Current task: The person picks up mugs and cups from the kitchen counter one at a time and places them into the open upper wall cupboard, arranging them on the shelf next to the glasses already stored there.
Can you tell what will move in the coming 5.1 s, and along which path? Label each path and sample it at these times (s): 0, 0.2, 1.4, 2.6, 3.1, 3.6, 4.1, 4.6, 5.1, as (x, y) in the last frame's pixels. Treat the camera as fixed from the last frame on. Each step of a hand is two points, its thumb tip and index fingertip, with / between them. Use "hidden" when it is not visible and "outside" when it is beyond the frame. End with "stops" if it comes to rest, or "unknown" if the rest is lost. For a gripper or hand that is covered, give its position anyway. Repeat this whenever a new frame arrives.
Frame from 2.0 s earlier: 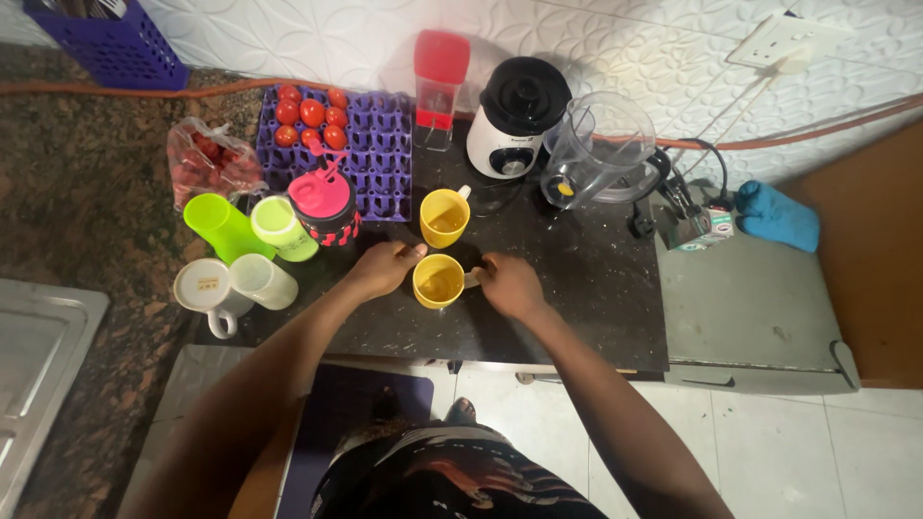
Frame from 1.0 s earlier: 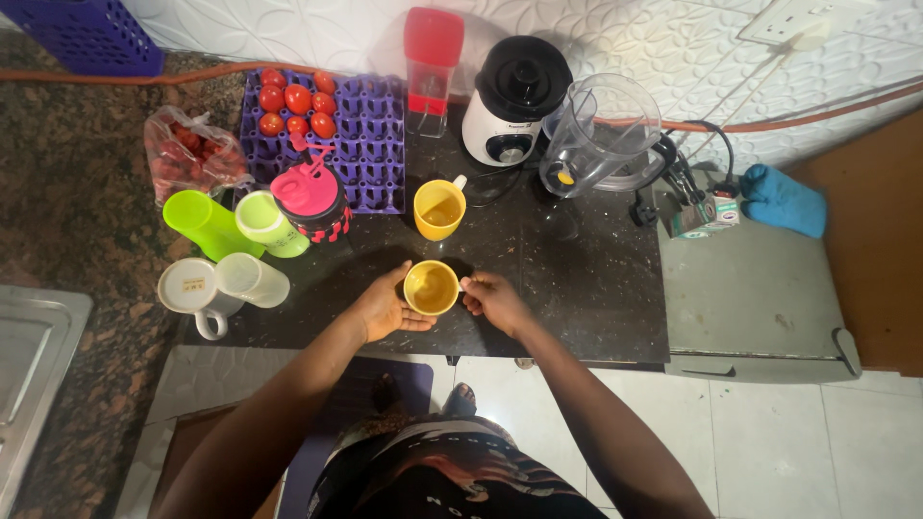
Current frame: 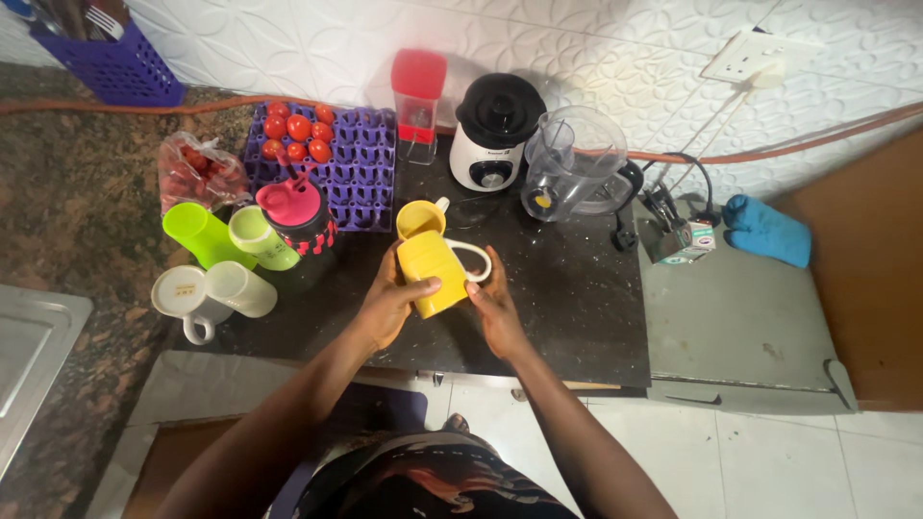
yellow mug with white handle: (433, 272) (447, 259) (474, 287) (457, 260) (530, 239) (636, 196) (698, 155) (803, 87) hidden
left hand: (435, 283)/(416, 239) (458, 283)/(425, 228) (498, 335)/(468, 246) (475, 282)/(440, 173) (563, 294)/(490, 136) (676, 269)/(573, 101) (722, 233)/(638, 11) (770, 187)/outside unknown
right hand: (470, 285)/(480, 247) (467, 292)/(478, 249) (513, 263)/(473, 261) (434, 322)/(549, 221) (483, 297)/(620, 209) (568, 262)/(706, 169) (576, 254)/(817, 122) (602, 211)/outside unknown

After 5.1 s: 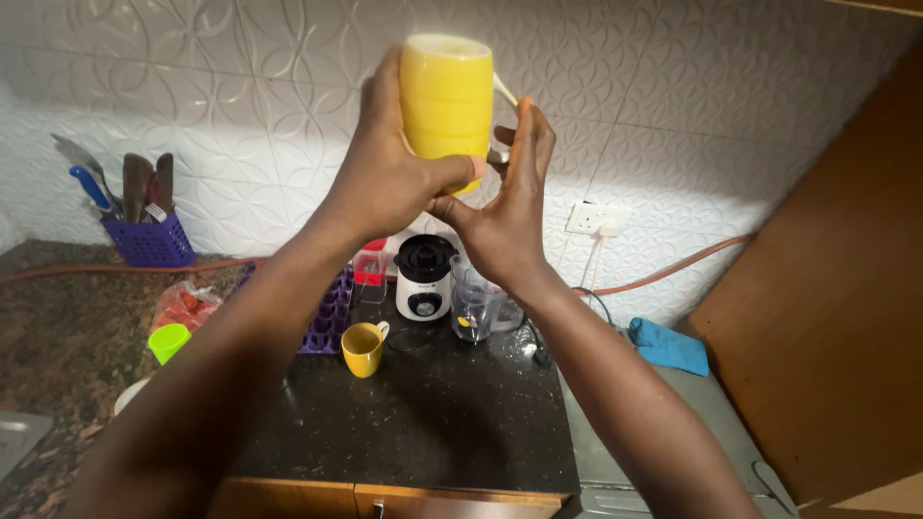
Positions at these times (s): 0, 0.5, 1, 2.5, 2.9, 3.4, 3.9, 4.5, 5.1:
yellow mug with white handle: (446, 111) outside outside outside outside outside outside outside outside
left hand: (470, 168)/(414, 43) (451, 74)/outside outside outside outside outside outside outside outside
right hand: (420, 201)/(530, 95) (397, 114)/outside (411, 30)/outside outside outside outside outside outside outside

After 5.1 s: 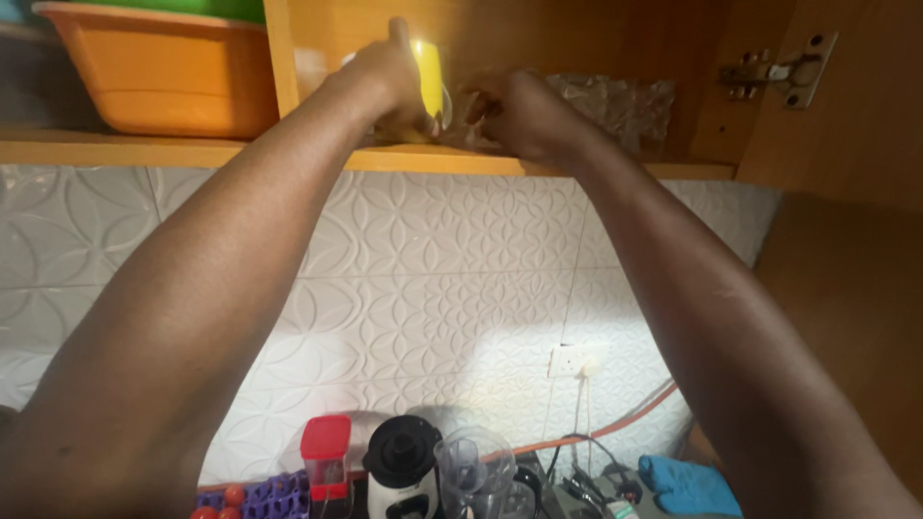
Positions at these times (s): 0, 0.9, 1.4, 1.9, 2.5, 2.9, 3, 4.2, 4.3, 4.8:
left hand: (430, 137)/(386, 35) (424, 123)/(390, 7) (445, 130)/(409, 39) (439, 132)/(405, 41) (443, 131)/(413, 46) (443, 132)/(407, 23) (443, 132)/(403, 21) (428, 122)/(420, 78) (434, 126)/(418, 74) (427, 124)/(409, 59)
right hand: (486, 132)/(461, 106) (483, 128)/(461, 97) (477, 131)/(459, 98) (470, 131)/(456, 99) (472, 130)/(459, 96) (475, 131)/(458, 98) (474, 129)/(457, 96) (473, 121)/(464, 87) (473, 120)/(464, 86) (477, 125)/(467, 93)

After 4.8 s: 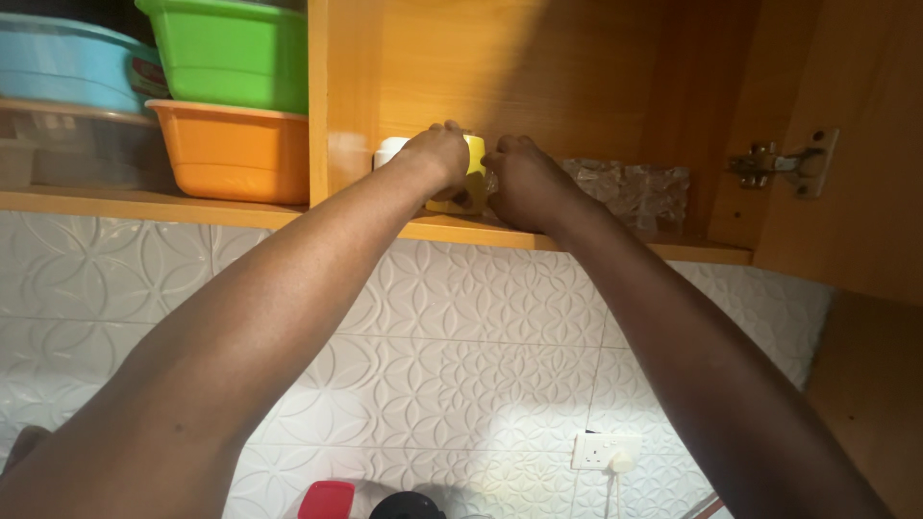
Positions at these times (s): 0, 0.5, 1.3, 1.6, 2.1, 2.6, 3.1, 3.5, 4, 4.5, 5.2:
left hand: (453, 201)/(442, 146) (444, 193)/(439, 166) (440, 181)/(438, 147) (443, 188)/(445, 148) (431, 180)/(446, 153) (390, 197)/(402, 188) (364, 241)/(368, 223) (292, 301)/(305, 289) (174, 408)/(178, 387) (193, 448)/(189, 423) (178, 511)/(189, 485)
right hand: (496, 204)/(489, 176) (499, 193)/(489, 162) (498, 188)/(489, 154) (478, 181)/(482, 152) (459, 181)/(458, 155) (431, 209)/(445, 189) (401, 238)/(413, 214) (342, 288)/(360, 263) (235, 396)/(256, 366) (219, 447)/(247, 413) (207, 511)/(231, 483)

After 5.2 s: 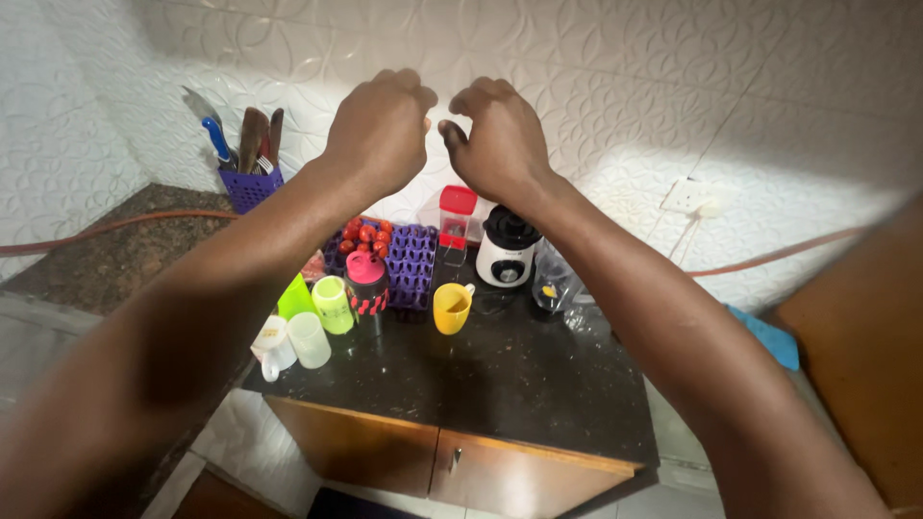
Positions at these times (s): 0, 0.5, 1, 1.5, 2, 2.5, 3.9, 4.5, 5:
left hand: (425, 124)/(428, 109) (424, 153)/(425, 139) (433, 163)/(432, 149) (435, 173)/(432, 155) (438, 182)/(436, 164) (446, 182)/(441, 164) (452, 221)/(452, 214) (453, 258)/(449, 257) (451, 276)/(445, 283)
right hand: (446, 125)/(456, 112) (435, 159)/(447, 144) (448, 170)/(453, 155) (449, 185)/(455, 163) (458, 194)/(467, 170) (480, 193)/(482, 171) (464, 232)/(466, 222) (464, 261)/(471, 257) (464, 281)/(470, 282)

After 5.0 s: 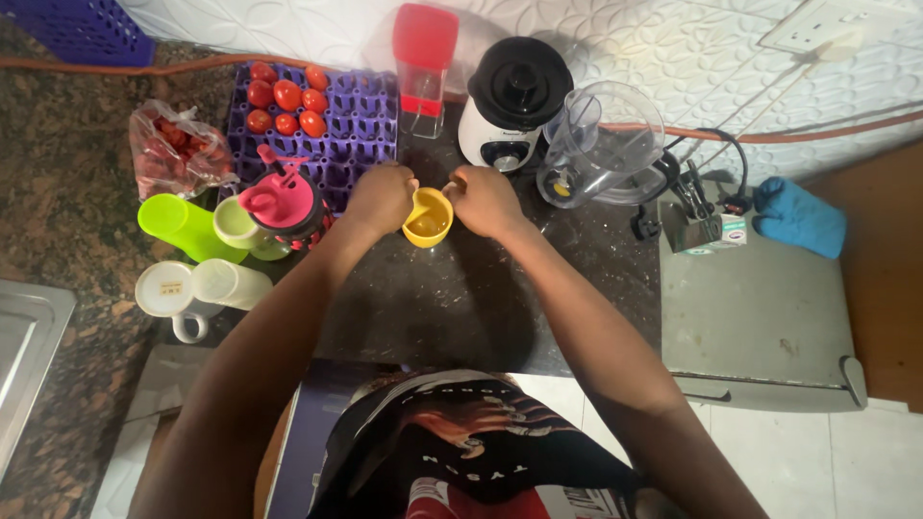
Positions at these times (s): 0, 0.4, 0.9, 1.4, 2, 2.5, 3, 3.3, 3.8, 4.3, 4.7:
yellow mug with white handle: (427, 218) (427, 218) (424, 216) (424, 216) (428, 221) (450, 232) (459, 225) (465, 228) (472, 239) (461, 256) (466, 263)
left hand: (423, 175)/(414, 183) (414, 189)/(414, 183) (412, 191)/(416, 202) (408, 188)/(417, 203) (408, 193)/(426, 214) (441, 222)/(441, 207) (444, 220)/(445, 198) (471, 232)/(454, 193) (467, 264)/(435, 192) (470, 285)/(444, 216) (476, 298)/(459, 217)
right hand: (443, 186)/(451, 184) (440, 190)/(446, 186) (435, 193)/(441, 187) (440, 193)/(434, 193) (440, 201)/(430, 199) (455, 212)/(465, 207) (489, 230)/(487, 207) (501, 223)/(487, 208) (515, 219)/(456, 223) (496, 235)/(465, 222) (509, 246)/(472, 235)

